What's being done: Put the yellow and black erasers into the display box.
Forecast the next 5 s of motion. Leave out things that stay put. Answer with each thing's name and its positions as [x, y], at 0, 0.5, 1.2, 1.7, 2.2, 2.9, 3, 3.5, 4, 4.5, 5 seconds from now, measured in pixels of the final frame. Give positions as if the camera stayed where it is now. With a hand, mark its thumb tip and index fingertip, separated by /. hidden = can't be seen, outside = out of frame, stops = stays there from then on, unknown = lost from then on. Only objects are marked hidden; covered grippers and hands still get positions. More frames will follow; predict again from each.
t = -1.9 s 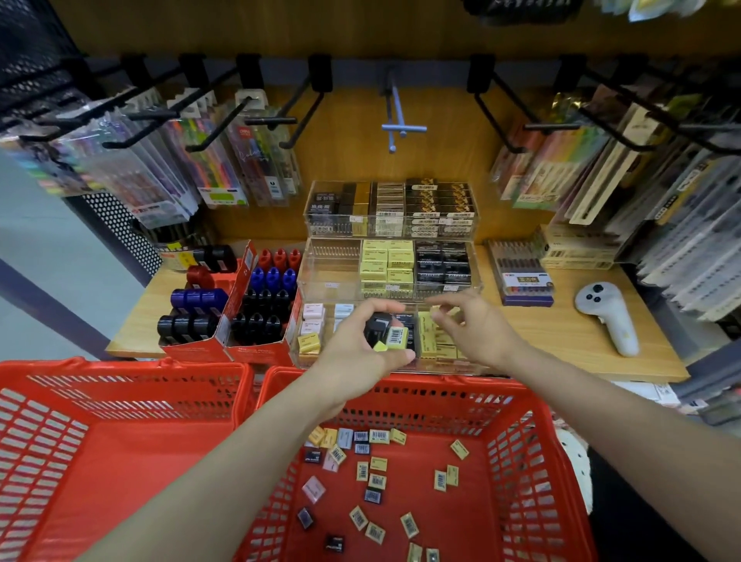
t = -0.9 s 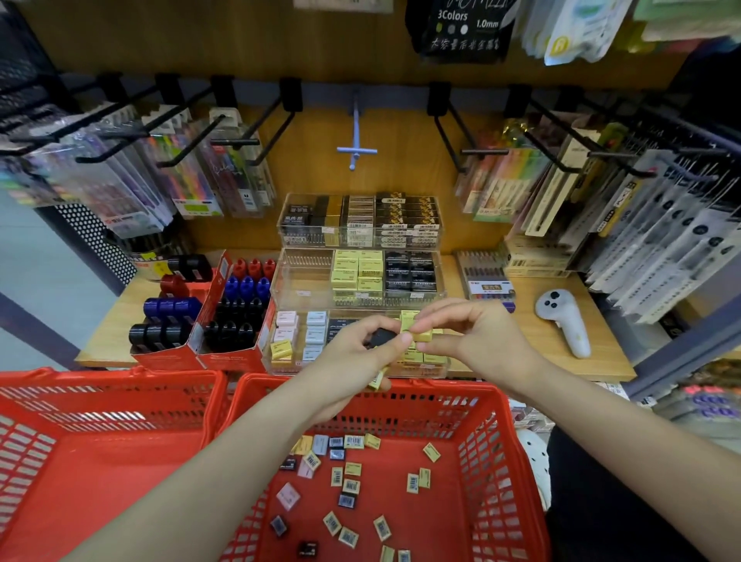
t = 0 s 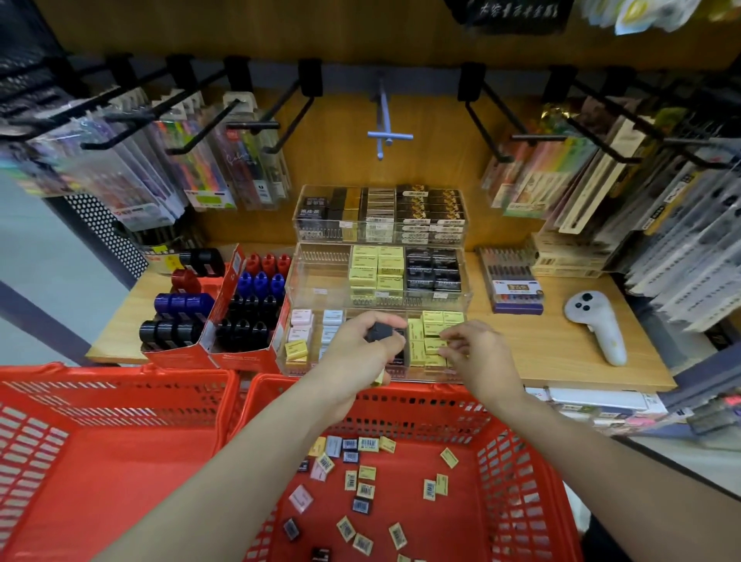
black eraser: [379, 333] [379, 340] [364, 327] [324, 316] [352, 341] [358, 346] hidden hidden hidden hidden hidden
black eraser: hidden [391, 338] [377, 328] [413, 320] [393, 332] [388, 340] hidden hidden hidden hidden hidden
yellow eraser: hidden hidden hidden hidden hidden hidden hidden hidden hidden [407, 396] [445, 349]
yellow eraser: hidden hidden hidden hidden hidden hidden hidden hidden hidden [391, 380] [360, 357]
yellow eraser: hidden hidden hidden hidden hidden hidden hidden hidden hidden [401, 419] [365, 388]
left hand: [401, 334]/[409, 322] [398, 357]/[396, 313] [370, 341]/[365, 304] [329, 322]/[324, 301] [363, 350]/[361, 332] [354, 352]/[358, 332] [343, 349]/[357, 331] [356, 350]/[347, 340] [365, 308]/[366, 307] [415, 365]/[434, 350] [385, 355]/[395, 340]
right hand: [440, 352]/[439, 337] [401, 335]/[396, 326] [379, 315]/[364, 325] [409, 335]/[409, 313] [388, 337]/[392, 318] [407, 341]/[390, 319] [390, 338]/[387, 321] [391, 334]/[396, 331] [375, 342]/[374, 324] [397, 405]/[403, 395] [454, 350]/[442, 341]

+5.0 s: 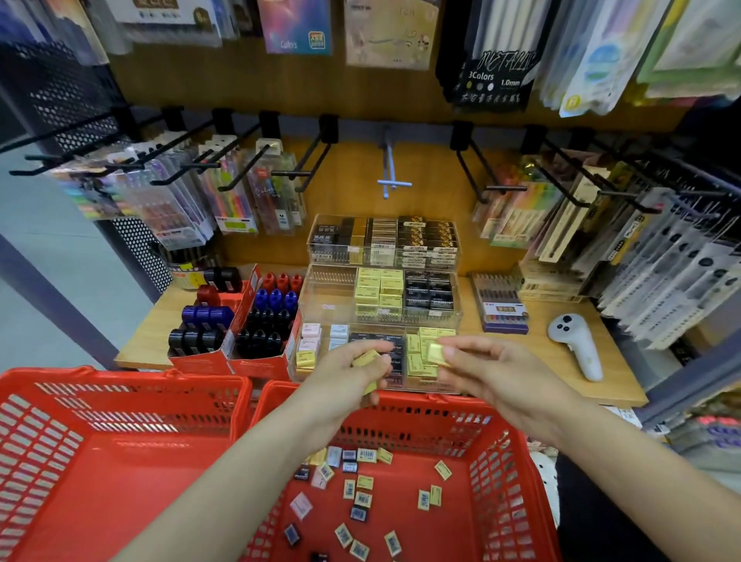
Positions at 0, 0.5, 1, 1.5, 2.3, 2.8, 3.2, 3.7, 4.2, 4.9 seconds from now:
yellow eraser: [437, 353] [446, 365] [452, 356] hidden hidden hidden hidden hidden hidden hidden
yellow eraser: [366, 359] [390, 355] [404, 365] [417, 354] [434, 369] hidden hidden hidden hidden hidden
yellow eraser: [369, 386] hidden hidden hidden hidden [422, 356] [462, 364] [451, 368] hidden hidden
left hand: [386, 358]/[395, 346] [401, 355]/[402, 346] [406, 362]/[418, 357] [420, 353]/[412, 350] [409, 367]/[409, 349] [436, 375]/[434, 323] [418, 372]/[411, 331] [424, 376]/[420, 323] [420, 371]/[417, 327] [348, 513]/[350, 502]
right hand: [444, 354]/[434, 346] [447, 358]/[450, 357] [454, 351]/[462, 350] [425, 368]/[422, 347] [428, 369]/[436, 366] [425, 359]/[430, 357] [460, 366]/[462, 356] [452, 372]/[455, 363] [445, 373]/[452, 344] [428, 513]/[439, 494]

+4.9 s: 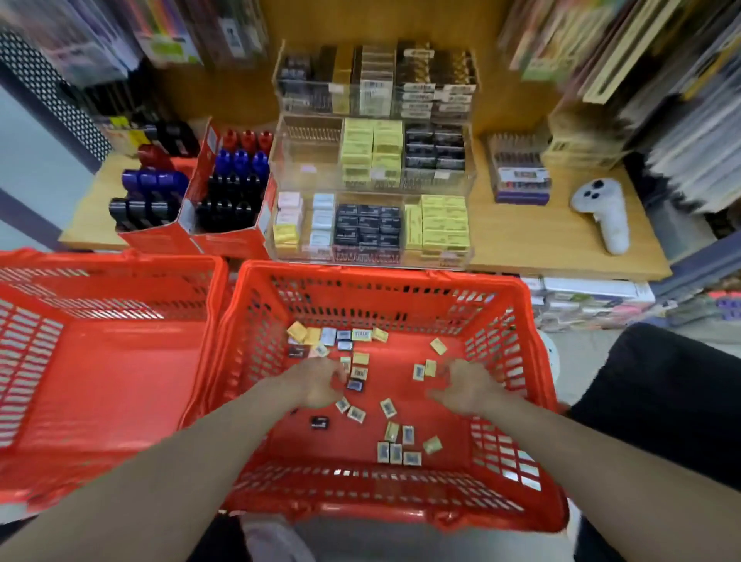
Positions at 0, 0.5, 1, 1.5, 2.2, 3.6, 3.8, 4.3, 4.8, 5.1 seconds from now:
black eraser: [318, 422] [336, 400] [349, 382] [342, 379] hidden [340, 375] [335, 378] [364, 381] [378, 324] [421, 287]
black eraser: [354, 385] [354, 385] [354, 385] [354, 385] hidden [353, 375] [355, 368] [365, 346] [381, 308] [437, 254]
yellow eraser: hidden hidden hidden hidden hidden hidden hidden hidden [407, 338] [463, 304]
yellow eraser: hidden hidden hidden hidden hidden [311, 390] [307, 391] [308, 381] [314, 314] [360, 289]
left hand: [341, 389]/[343, 380] [342, 448]/[327, 399] [358, 395]/[342, 358] [348, 427]/[350, 372] [355, 361]/[362, 360] [338, 407]/[322, 394] [334, 401]/[319, 392] [335, 387]/[324, 380] [354, 320]/[345, 319] [416, 296]/[406, 291]
right hand: [422, 387]/[433, 371] [385, 460]/[415, 418] [401, 381]/[418, 344] [361, 410]/[377, 370] [374, 383]/[373, 374] [339, 417]/[348, 363] [327, 412]/[336, 358] [362, 389]/[353, 376] [383, 309]/[362, 308] [419, 265]/[419, 256]

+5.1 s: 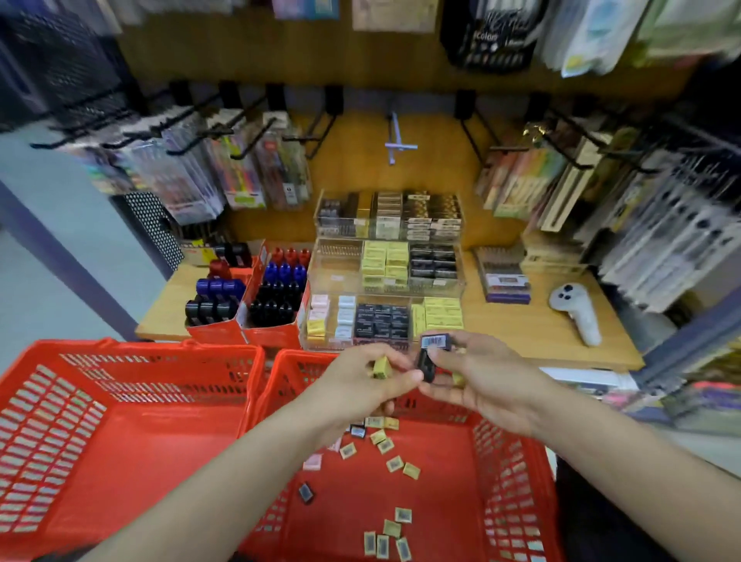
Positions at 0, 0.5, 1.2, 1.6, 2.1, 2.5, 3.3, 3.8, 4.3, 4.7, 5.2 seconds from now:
black eraser: [426, 366] [408, 339] [382, 321] [377, 324] [384, 327] hidden hidden hidden hidden hidden hidden
black eraser: [435, 342] [435, 324] [444, 313] [444, 310] [403, 318] [389, 321] [394, 324] hidden hidden hidden hidden
yellow eraser: [457, 379] [457, 364] [456, 346] hidden hidden hidden hidden hidden hidden [424, 319] [457, 300]
yellow eraser: [381, 367] [391, 337] [362, 321] [364, 321] hidden hidden hidden hidden [303, 330] [352, 325] [366, 327]
left hand: [422, 373]/[415, 369] [413, 342]/[406, 326] [382, 327]/[382, 313] [376, 329]/[374, 317] [377, 329]/[376, 317] [373, 327]/[367, 318] [367, 327]/[370, 318] [369, 318]/[365, 309] [331, 331]/[330, 332] [369, 327]/[363, 311] [368, 313]/[380, 311]
right hand: [423, 349]/[423, 343] [414, 322]/[419, 317] [443, 298]/[422, 327] [445, 297]/[445, 311] [397, 319]/[395, 310] [404, 313]/[397, 313] [396, 325]/[403, 311] [409, 319]/[397, 307] [405, 325]/[399, 316] [420, 327]/[417, 297] [452, 308]/[457, 296]

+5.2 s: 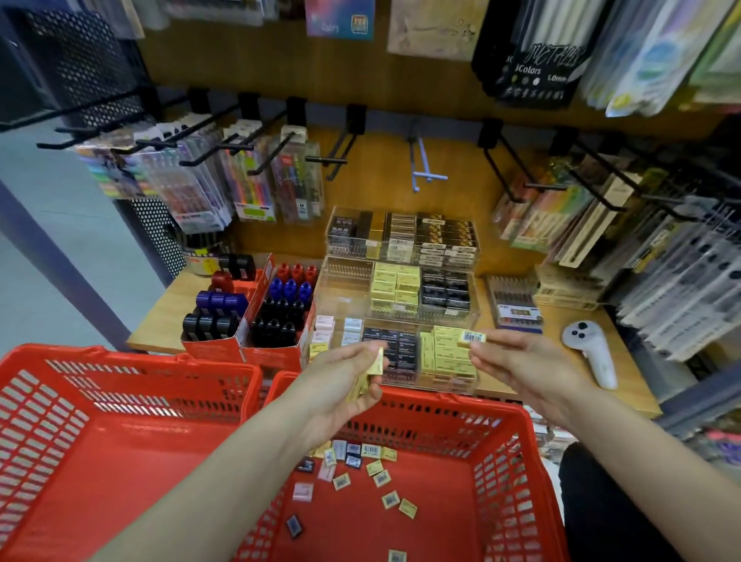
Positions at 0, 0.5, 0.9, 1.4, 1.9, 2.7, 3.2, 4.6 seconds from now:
yellow eraser: [472, 337] [458, 326] [446, 340] [456, 333] [443, 327] stops
yellow eraser: [376, 362] [394, 353] [395, 358] [392, 362] [399, 361] [484, 333] [462, 328] hidden
yellow eraser: hidden [377, 380] [379, 385] [374, 389] [397, 374] [431, 352] [432, 356] [461, 327]
left hand: [380, 348]/[391, 345] [401, 350]/[405, 350] [404, 355]/[406, 354] [400, 357]/[402, 357] [398, 361]/[398, 348] [458, 370]/[452, 344] [449, 365]/[452, 331] [423, 344]/[427, 340]
right hand: [469, 347]/[472, 333] [463, 321]/[461, 334] [448, 330]/[451, 347] [451, 325]/[467, 331] [448, 327]/[457, 324] [481, 341]/[492, 330] [461, 334]/[474, 334] [467, 330]/[460, 327]

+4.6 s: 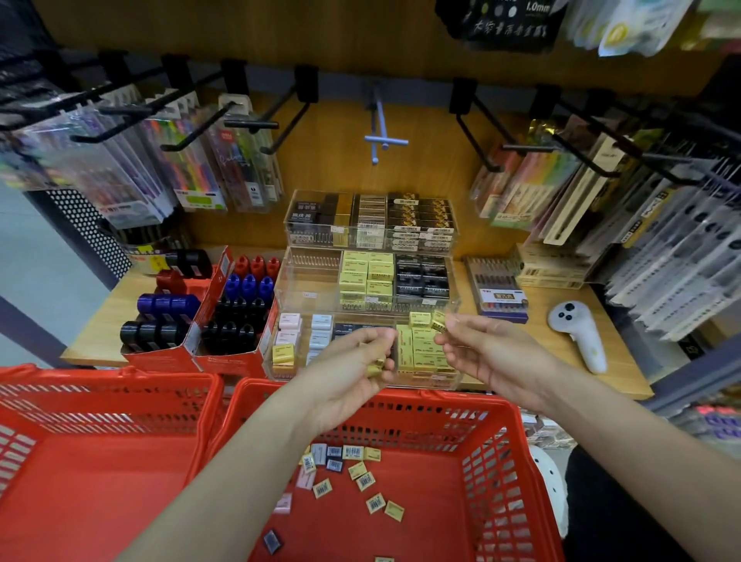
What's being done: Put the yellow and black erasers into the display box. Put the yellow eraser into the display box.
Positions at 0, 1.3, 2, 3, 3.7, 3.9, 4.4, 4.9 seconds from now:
yellow eraser: [375, 367] [387, 337] [432, 332] [410, 358] [421, 345] [428, 334] [423, 330] [425, 327]
yellow eraser: hidden [360, 344] [380, 336] [405, 334] [406, 335] [405, 334] [405, 334] [406, 327]
left hand: [395, 342]/[401, 337] [386, 343]/[382, 330] [392, 346]/[395, 324] [402, 327]/[402, 323] [401, 321]/[405, 318] [406, 318]/[411, 313] [405, 318]/[406, 310] [317, 558]/[327, 545]
right hand: [445, 323]/[438, 319] [414, 335]/[402, 305] [424, 343]/[428, 318] [397, 371]/[415, 338] [400, 354]/[416, 329] [436, 339]/[440, 325] [434, 331]/[435, 320] outside/[401, 536]

